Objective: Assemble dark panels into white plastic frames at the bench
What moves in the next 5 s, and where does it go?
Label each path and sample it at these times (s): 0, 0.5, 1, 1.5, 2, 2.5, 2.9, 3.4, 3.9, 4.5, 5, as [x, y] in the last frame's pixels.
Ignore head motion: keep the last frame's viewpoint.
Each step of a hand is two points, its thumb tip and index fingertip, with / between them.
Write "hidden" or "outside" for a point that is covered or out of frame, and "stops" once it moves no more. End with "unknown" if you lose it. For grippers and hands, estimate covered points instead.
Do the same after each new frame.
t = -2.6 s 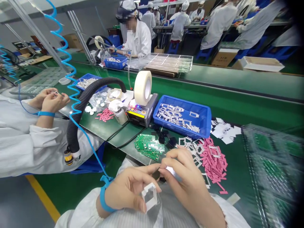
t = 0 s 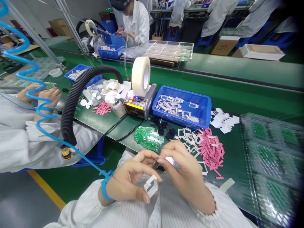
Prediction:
white plastic frame: [151, 187] [151, 181] [144, 164] [143, 168] [152, 175] [157, 187] [154, 168] [156, 164] [155, 162] [149, 168] [150, 167]
dark panel: [156, 162] [156, 161] [153, 153] [157, 160] [164, 172] [157, 187] [154, 168] [156, 164] [155, 162] [149, 168] [150, 167]
white backing sheet: hidden hidden hidden hidden hidden hidden hidden [225, 124] [195, 156] [157, 158] [157, 157]
left hand: [151, 206]/[162, 181] [151, 198]/[162, 176] [140, 162]/[152, 161] [138, 166]/[152, 164] [149, 159]/[161, 175] [162, 174]/[172, 191] [150, 161]/[164, 160] [153, 162]/[162, 161] [150, 160]/[165, 160] [145, 171]/[157, 165] [146, 171]/[156, 163]
right hand: [161, 154]/[160, 161] [161, 153]/[161, 159] [167, 158]/[167, 166] [163, 170]/[162, 150] [173, 180]/[163, 162] [165, 182]/[149, 180] [199, 151]/[189, 128] [220, 123]/[223, 123] [199, 142]/[195, 144] [157, 151]/[150, 149] [159, 150]/[153, 148]

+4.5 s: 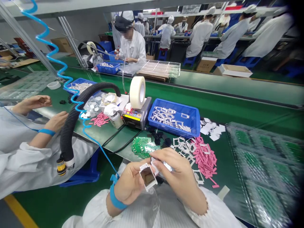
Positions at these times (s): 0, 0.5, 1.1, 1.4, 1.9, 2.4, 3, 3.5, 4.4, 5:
white plastic frame: [148, 177] [149, 175] [141, 156] [138, 164] [152, 169] [153, 165] [152, 167] [149, 166] [153, 169] [153, 169]
dark panel: [148, 177] [149, 175] [141, 156] [138, 164] [152, 169] hidden hidden hidden hidden hidden
white backing sheet: [155, 166] [155, 165] [147, 152] [146, 160] [166, 168] [155, 165] [152, 166] [149, 166] [154, 168] [153, 168]
pink strip: hidden hidden hidden hidden hidden hidden hidden hidden [213, 152] [214, 146]
left hand: [144, 179]/[155, 173] [146, 180]/[154, 172] [139, 158]/[147, 151] [134, 163]/[145, 158] [147, 167]/[160, 165] [158, 172]/[156, 158] [150, 167]/[156, 159] [143, 164]/[154, 163] [148, 167]/[159, 162] [148, 165]/[160, 162]
right hand: [155, 160]/[148, 158] [156, 158]/[151, 157] [157, 156]/[156, 159] [162, 166]/[161, 167] [171, 163]/[160, 157] [162, 168]/[155, 163] [190, 153]/[187, 148] [207, 160]/[207, 164] [212, 152]/[214, 156] [217, 147]/[216, 149]

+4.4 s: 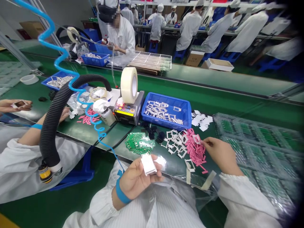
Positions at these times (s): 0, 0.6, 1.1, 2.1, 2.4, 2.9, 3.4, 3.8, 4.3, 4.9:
white plastic frame: [149, 165] [148, 164] [148, 161] [138, 155] [139, 155] [113, 161] [104, 162] [104, 163] [101, 163] [102, 162]
white backing sheet: [149, 164] [148, 164] [147, 160] [138, 155] [139, 154] hidden hidden hidden hidden hidden
pink strip: [202, 142] [203, 136] [153, 168] [142, 160] [145, 158] hidden hidden hidden hidden hidden
left hand: [143, 164]/[154, 157] [143, 161]/[155, 157] [145, 160]/[152, 157] [135, 155]/[141, 147] [138, 158]/[137, 143] [111, 163]/[114, 156] [103, 162]/[105, 157] stops
right hand: [201, 141]/[203, 145] [206, 137]/[205, 139] [163, 167]/[153, 164] [145, 168]/[144, 153] [143, 159]/[143, 155] [125, 129]/[126, 133] [129, 116]/[127, 118] [124, 119]/[122, 122] [111, 133]/[114, 131] [124, 127]/[124, 121]

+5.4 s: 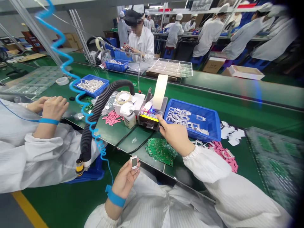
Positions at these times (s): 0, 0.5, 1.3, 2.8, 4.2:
white plastic frame: [134, 162] [130, 163] [122, 163] [169, 159] [161, 157]
dark panel: [134, 162] [130, 163] [122, 163] [169, 159] [161, 157]
left hand: [132, 161]/[134, 157] [128, 162]/[130, 159] [121, 164]/[121, 157] [162, 158]/[166, 148] [155, 156]/[161, 149]
right hand: [161, 127]/[158, 117] [154, 126]/[152, 128] [142, 138]/[145, 141] [177, 162]/[177, 167] [182, 155]/[176, 144]

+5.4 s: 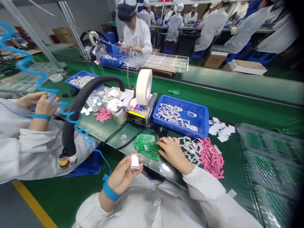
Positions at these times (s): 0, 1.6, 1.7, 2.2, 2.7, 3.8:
green circuit board: [153, 148] [148, 165] [154, 160] [216, 121] [224, 109] outside
left hand: [132, 156]/[137, 155] [146, 167]/[148, 147] [147, 165]/[149, 146] [152, 151]/[155, 141] unknown
right hand: [158, 149]/[156, 145] [149, 168]/[146, 153] [150, 166]/[147, 150] [185, 136]/[183, 126] [216, 110]/[216, 107] [184, 132]/[182, 134]

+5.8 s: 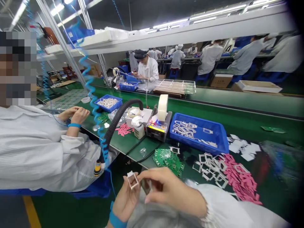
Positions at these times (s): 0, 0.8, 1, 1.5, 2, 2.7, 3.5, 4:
white plastic frame: [133, 181] [195, 204] [196, 205] [175, 179] [183, 190] [193, 204] [170, 173] [182, 184]
dark panel: [146, 186] [195, 188] [195, 188] [178, 170] [191, 180] [194, 184] [176, 164] [192, 178]
left hand: [128, 175]/[137, 175] [195, 211]/[203, 201] [197, 218]/[203, 201] [172, 173]/[179, 175] [179, 182]/[190, 188] [192, 214]/[202, 202] [166, 165]/[174, 170] [173, 170]/[189, 183]
right hand: [141, 204]/[135, 183] [199, 182]/[199, 186] [197, 182]/[199, 188] [195, 183]/[195, 189] [190, 191]/[186, 176] [197, 177]/[198, 181] [188, 180]/[191, 185] [197, 190]/[190, 171]

